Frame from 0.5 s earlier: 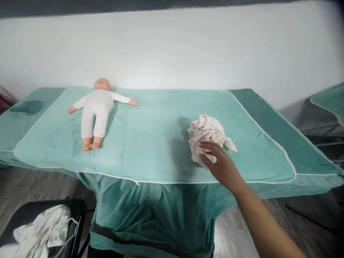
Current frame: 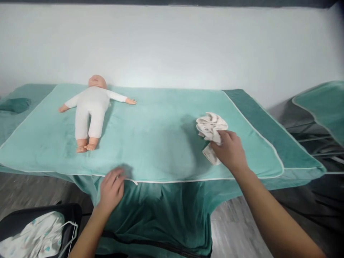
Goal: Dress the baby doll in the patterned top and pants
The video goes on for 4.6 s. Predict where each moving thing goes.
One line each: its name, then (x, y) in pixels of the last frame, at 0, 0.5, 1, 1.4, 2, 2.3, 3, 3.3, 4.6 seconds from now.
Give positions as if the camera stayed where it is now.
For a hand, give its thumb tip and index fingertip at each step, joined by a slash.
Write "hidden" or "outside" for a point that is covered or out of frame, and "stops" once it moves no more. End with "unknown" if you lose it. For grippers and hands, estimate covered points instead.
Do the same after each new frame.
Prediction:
patterned baby top: (211, 133) (217, 132) (140, 138) (145, 143) (148, 139) (146, 138) (129, 170) (154, 188) (154, 137)
patterned baby pants: (214, 125) (225, 121) (154, 132) (162, 131) (215, 133) (227, 137) stops
left hand: (122, 180)/(128, 177) (133, 131)/(136, 130) (130, 129)/(126, 121) (130, 128)/(127, 124) (135, 132)/(125, 122) (134, 139)/(128, 126) (143, 131)/(147, 130) (140, 147)/(154, 145) (115, 116)/(111, 111)
right hand: (212, 141)/(215, 131) (224, 128)/(226, 126) (148, 137)/(151, 123) (170, 134)/(172, 135) (217, 143)/(222, 136) (164, 148)/(163, 135) (168, 155)/(168, 126) (161, 151)/(152, 142) (193, 123)/(189, 116)

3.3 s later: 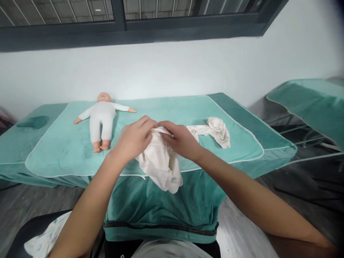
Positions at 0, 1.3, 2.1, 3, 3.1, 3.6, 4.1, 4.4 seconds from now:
patterned baby top: (160, 158) (156, 134) (150, 124) (150, 119) stops
left hand: (148, 133)/(157, 130) (124, 121)/(121, 117) (142, 119)/(138, 112) (138, 129)/(142, 125) (136, 133)/(141, 128) (135, 134)/(138, 134) stops
right hand: (163, 134)/(156, 129) (185, 120)/(181, 115) (158, 116)/(158, 110) (156, 125)/(155, 121) (158, 129)/(157, 124) (167, 130)/(167, 132) (170, 130)/(170, 133) (178, 120)/(178, 122)

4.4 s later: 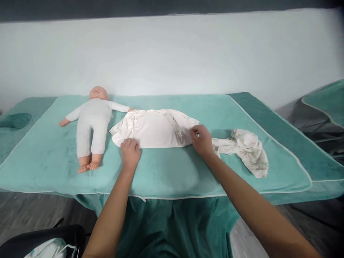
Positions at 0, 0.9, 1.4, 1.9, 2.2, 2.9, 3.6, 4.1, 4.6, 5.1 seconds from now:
left hand: (134, 145)/(138, 146) (134, 145)/(139, 146) (134, 145)/(139, 146) (134, 145)/(139, 146) (135, 145)/(139, 146) (134, 145)/(139, 146) (135, 145)/(139, 146) (135, 145)/(139, 146) (136, 145)/(140, 147) (130, 144)/(135, 140)
right hand: (192, 131)/(191, 132) (204, 116)/(207, 113) (202, 117)/(203, 113) (205, 117)/(208, 112) (199, 118)/(199, 114) (202, 119)/(200, 113) (195, 119)/(192, 113) (189, 120)/(189, 115) (175, 121)/(175, 115) (137, 126)/(134, 122)

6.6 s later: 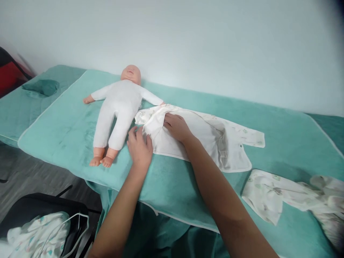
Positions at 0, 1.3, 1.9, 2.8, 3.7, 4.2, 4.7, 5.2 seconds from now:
patterned baby top: (195, 136) (191, 135) (192, 134) (183, 128) (204, 142) stops
baby doll: (123, 102) (123, 102) (123, 102) (123, 102) (118, 104) (122, 104) (163, 99) (204, 130)
left hand: (147, 135)/(144, 128) (165, 146)/(160, 153) (163, 145)/(159, 153) (163, 145)/(158, 152) (109, 122)/(103, 112) (105, 105)/(114, 102) (146, 113)/(145, 99) (199, 137)/(193, 126)
right hand: (164, 123)/(160, 121) (174, 111)/(176, 103) (178, 119)/(179, 112) (188, 133)/(193, 124) (129, 96)/(135, 93) (127, 80)/(136, 91) (170, 50)/(170, 73) (214, 97)/(206, 107)

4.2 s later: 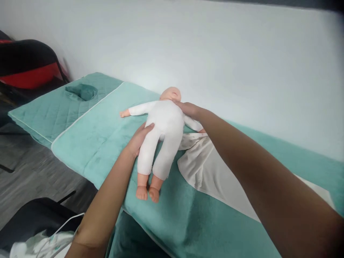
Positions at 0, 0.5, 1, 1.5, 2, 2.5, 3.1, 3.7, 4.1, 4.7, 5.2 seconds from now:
patterned baby top: (215, 171) (215, 171) (215, 171) (297, 208) (211, 170) (212, 169) (213, 170) (215, 170) (216, 171) (204, 150) (214, 150)
baby doll: (164, 123) (234, 134) (264, 173) (256, 175) (256, 178) (265, 185) (259, 174) (256, 171) (262, 170) (251, 168) (244, 165)
left hand: (155, 123)/(158, 120) (239, 157)/(219, 132) (276, 190)/(256, 168) (232, 164)/(232, 161) (214, 153)/(210, 148) (202, 142)/(203, 143) (220, 153)/(218, 153) (222, 151)/(218, 151) (224, 150)/(220, 150) (239, 149)/(244, 151) (207, 171)/(199, 162)
right hand: (173, 100)/(174, 110) (260, 86)/(233, 104) (284, 139)/(259, 144) (257, 143)/(247, 136) (223, 140)/(219, 137) (230, 145)/(231, 149) (287, 149)/(278, 144) (304, 170)/(287, 166) (301, 167)/(292, 154) (289, 167)/(277, 151) (280, 165)/(271, 151)

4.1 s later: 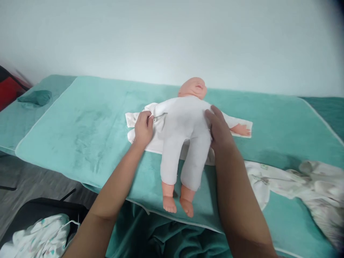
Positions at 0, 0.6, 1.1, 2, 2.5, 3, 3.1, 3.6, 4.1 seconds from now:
patterned baby top: (157, 135) (140, 121) (148, 118) (170, 125) (168, 129) stops
baby doll: (188, 123) (177, 124) (175, 124) (178, 123) (177, 124) (177, 126) (177, 126) (173, 125) (175, 123)
left hand: (152, 116)/(152, 117) (160, 111)/(163, 112) (143, 137)/(138, 131) (188, 149)/(198, 147) (153, 152)/(151, 144) (151, 157)/(153, 154) (151, 157)/(154, 155) (156, 144)/(160, 140) (214, 121)/(226, 108)
right hand: (205, 111)/(209, 103) (191, 114)/(197, 104) (190, 115)/(196, 106) (190, 114)/(195, 106) (197, 116)/(198, 110) (196, 118)/(195, 113) (196, 118)/(195, 113) (231, 121)/(228, 116) (253, 111)/(250, 106)

